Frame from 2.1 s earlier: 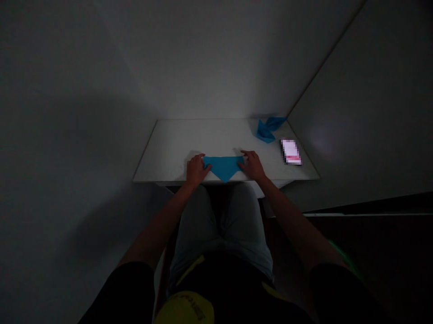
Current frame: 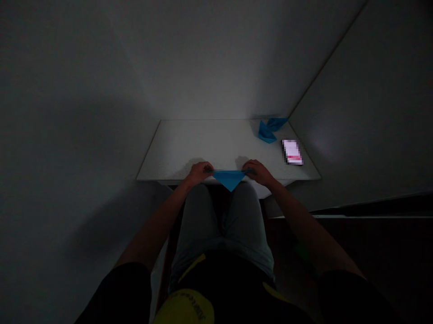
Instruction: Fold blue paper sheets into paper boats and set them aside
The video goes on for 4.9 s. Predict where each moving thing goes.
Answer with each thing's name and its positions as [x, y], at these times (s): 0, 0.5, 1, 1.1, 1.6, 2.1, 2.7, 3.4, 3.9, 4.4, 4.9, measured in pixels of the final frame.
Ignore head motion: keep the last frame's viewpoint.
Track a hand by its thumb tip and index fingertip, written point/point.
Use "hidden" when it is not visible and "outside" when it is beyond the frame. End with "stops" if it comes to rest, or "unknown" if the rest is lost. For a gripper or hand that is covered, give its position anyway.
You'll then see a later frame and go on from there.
blue folded paper boat: [229, 179] [229, 181] [227, 159] [226, 157] [225, 160] [226, 162] [222, 165] [225, 170] [226, 176] [229, 165] [222, 158]
left hand: [213, 173]/[212, 170] [213, 180]/[215, 176] [214, 162]/[211, 161] [216, 160]/[212, 160] [216, 163]/[212, 161] [216, 162]/[212, 167] [216, 169]/[216, 161] [217, 169]/[223, 165] [217, 180]/[224, 176] [220, 164]/[222, 162] [220, 164]/[218, 156]
right hand: [244, 173]/[240, 172] [243, 181]/[240, 177] [241, 161]/[243, 160] [241, 159]/[243, 159] [237, 164]/[238, 160] [234, 162]/[236, 160] [227, 172]/[222, 166] [232, 170]/[228, 166] [236, 179]/[230, 174] [238, 160]/[237, 160] [226, 163]/[229, 158]

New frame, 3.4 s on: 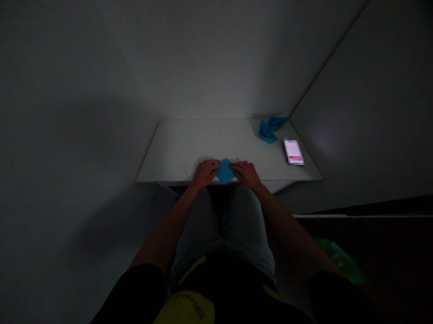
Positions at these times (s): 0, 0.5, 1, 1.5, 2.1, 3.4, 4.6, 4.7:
blue folded paper boat: [225, 171] [226, 177] [229, 166] [222, 158] [226, 161] [224, 165] [224, 158] [224, 156]
left hand: [217, 170]/[223, 165] [217, 181]/[224, 177] [220, 165]/[222, 163] [220, 165]/[217, 157] [226, 171]/[225, 164] [220, 161]/[220, 164] [211, 155]/[212, 159] [209, 153]/[209, 158]
right hand: [232, 171]/[228, 166] [237, 180]/[230, 175] [238, 160]/[237, 160] [226, 164]/[229, 159] [224, 167]/[225, 157] [228, 163]/[229, 164] [236, 155]/[236, 157] [239, 154]/[238, 155]

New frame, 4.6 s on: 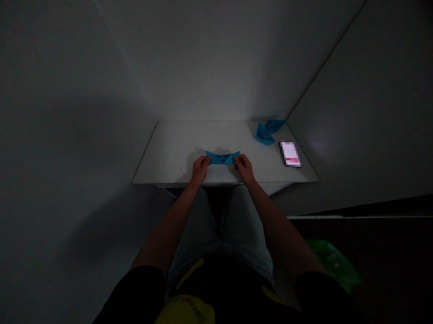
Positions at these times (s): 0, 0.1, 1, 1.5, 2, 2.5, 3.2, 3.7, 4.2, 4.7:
blue folded paper boat: [223, 159] [223, 157] [221, 161] [221, 165] [240, 152] [264, 138] [258, 140] stops
blue folded paper boat: [265, 136] [265, 136] [265, 136] [265, 136] [265, 136] [265, 136] [265, 136] [270, 128] [251, 127] [217, 162]
right hand: [234, 157]/[234, 159] [237, 156]/[237, 157] [240, 155]/[238, 162] [235, 173]/[233, 168] [251, 162]/[247, 160] [267, 147]/[266, 149] [277, 137]/[276, 134] [271, 133]/[271, 134] [256, 138]/[255, 137] [224, 170]/[224, 167]

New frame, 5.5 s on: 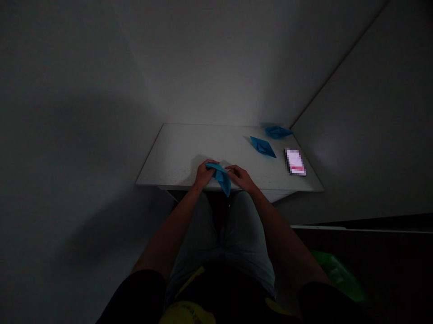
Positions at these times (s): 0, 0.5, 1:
blue folded paper boat: [222, 177] [224, 176] [227, 170]
right hand: [227, 173]/[225, 169] [227, 173]/[226, 171] [234, 166]/[236, 165]

